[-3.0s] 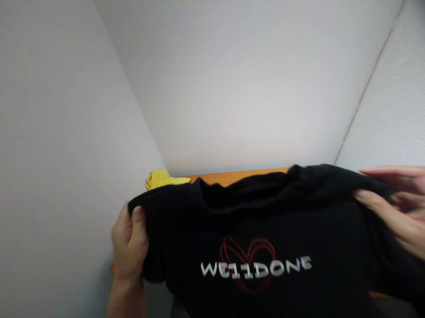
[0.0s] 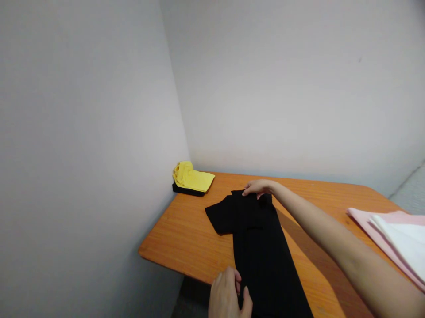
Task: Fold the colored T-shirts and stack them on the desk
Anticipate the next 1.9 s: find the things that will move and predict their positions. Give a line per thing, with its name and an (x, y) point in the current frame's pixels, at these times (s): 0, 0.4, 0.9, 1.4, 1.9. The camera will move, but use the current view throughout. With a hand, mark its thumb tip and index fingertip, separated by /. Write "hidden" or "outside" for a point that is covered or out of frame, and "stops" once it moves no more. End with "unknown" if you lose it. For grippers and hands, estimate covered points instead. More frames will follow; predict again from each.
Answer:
black WE11DONE T-shirt: (259, 249) (260, 248) (255, 249) (262, 241) (268, 250)
left hand: (241, 286)/(242, 284) (208, 218)/(205, 219) (216, 197)/(212, 202) (258, 210)/(261, 207) (266, 269)/(271, 240)
right hand: (244, 197)/(247, 198) (253, 196)/(253, 193) (237, 222)/(243, 204) (266, 316)/(256, 261) (310, 317)/(284, 287)

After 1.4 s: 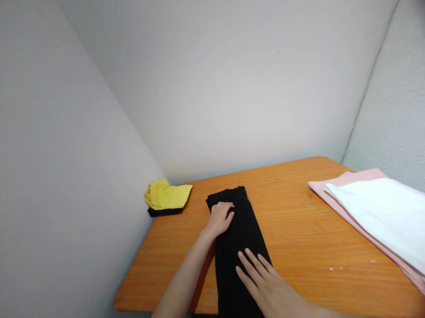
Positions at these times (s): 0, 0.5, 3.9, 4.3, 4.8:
black WE11DONE T-shirt: (239, 245) (244, 254) hidden outside outside
yellow T-shirt: (167, 195) (167, 195) (191, 186) (283, 256) (312, 282)
left hand: (233, 212)/(236, 208) (242, 278)/(243, 243) (192, 189)/(196, 183) outside (256, 281)/(264, 282)
right hand: outside/(234, 271) (292, 310)/(262, 289) unknown

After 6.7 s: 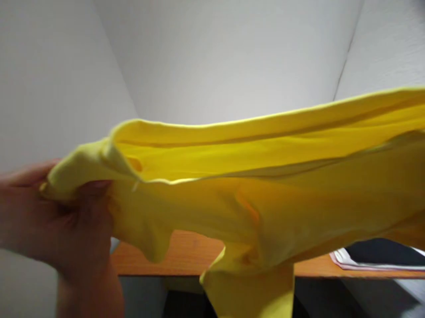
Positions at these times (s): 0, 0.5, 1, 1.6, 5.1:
yellow T-shirt: (262, 219) (251, 189) (227, 218) (232, 213) (205, 217)

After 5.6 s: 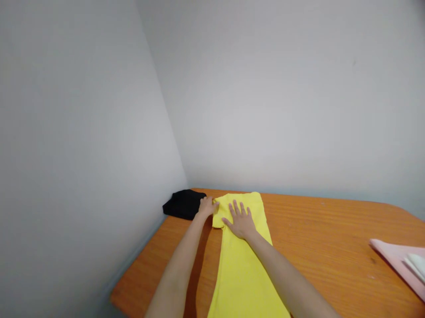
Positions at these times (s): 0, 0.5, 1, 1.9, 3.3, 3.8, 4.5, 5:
yellow T-shirt: (244, 256) (242, 257) (246, 260) (249, 272) (251, 305) (251, 305) (255, 305) outside
left hand: (217, 203)/(214, 200) (215, 198)/(213, 197) (233, 194)/(231, 194) (242, 228)/(243, 215) unknown
right hand: (223, 219)/(230, 205) (222, 219)/(230, 204) (214, 249)/(221, 228) (224, 207)/(223, 201) (309, 288)/(296, 250) outside/(298, 280) outside outside

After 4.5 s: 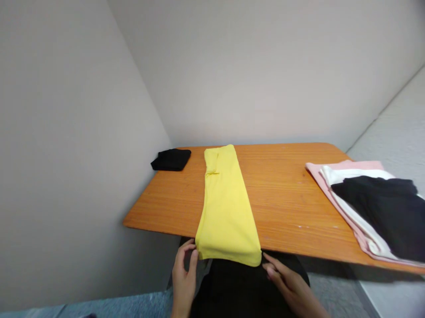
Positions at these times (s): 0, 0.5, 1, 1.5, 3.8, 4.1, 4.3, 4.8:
yellow T-shirt: (227, 207) (229, 229) (229, 242) (226, 199) (385, 190) stops
black Chanel logo T-shirt: (171, 160) (171, 160) (171, 160) (171, 160) (186, 167) (219, 210) (221, 227) (215, 221)
left hand: (196, 252)/(196, 250) (198, 268)/(190, 273) (162, 253)/(181, 239) (199, 181)/(197, 183) (191, 184)/(197, 180) (187, 215)/(197, 214) (210, 213)/(211, 208) (223, 234)/(225, 232)
right hand: (267, 272)/(262, 268) (268, 289)/(269, 300) (293, 246)/(272, 246) (250, 192)/(254, 197) unknown

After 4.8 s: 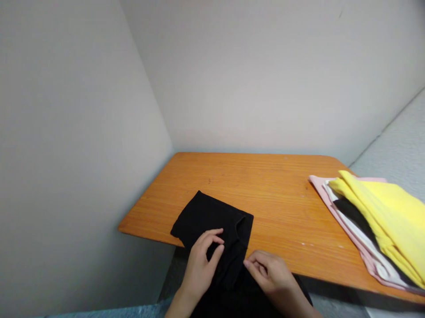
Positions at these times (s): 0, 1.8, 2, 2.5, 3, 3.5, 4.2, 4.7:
black Chanel logo T-shirt: (214, 231) (286, 244) (246, 206) (242, 210) (240, 202) (239, 208) (239, 209) (244, 212)
left hand: (222, 247)/(224, 245) (158, 132)/(143, 123) (205, 130)/(197, 124) (217, 176)/(213, 168) (214, 169)/(213, 164) (204, 169)/(207, 167) (200, 183)/(199, 180) (214, 198)/(210, 187)
right hand: (246, 260)/(252, 274) outside/(418, 107) (283, 124)/(285, 118) (261, 178)/(264, 170) (260, 172)/(262, 165) (262, 180)/(265, 169) (259, 212)/(266, 195) (272, 232)/(279, 209)

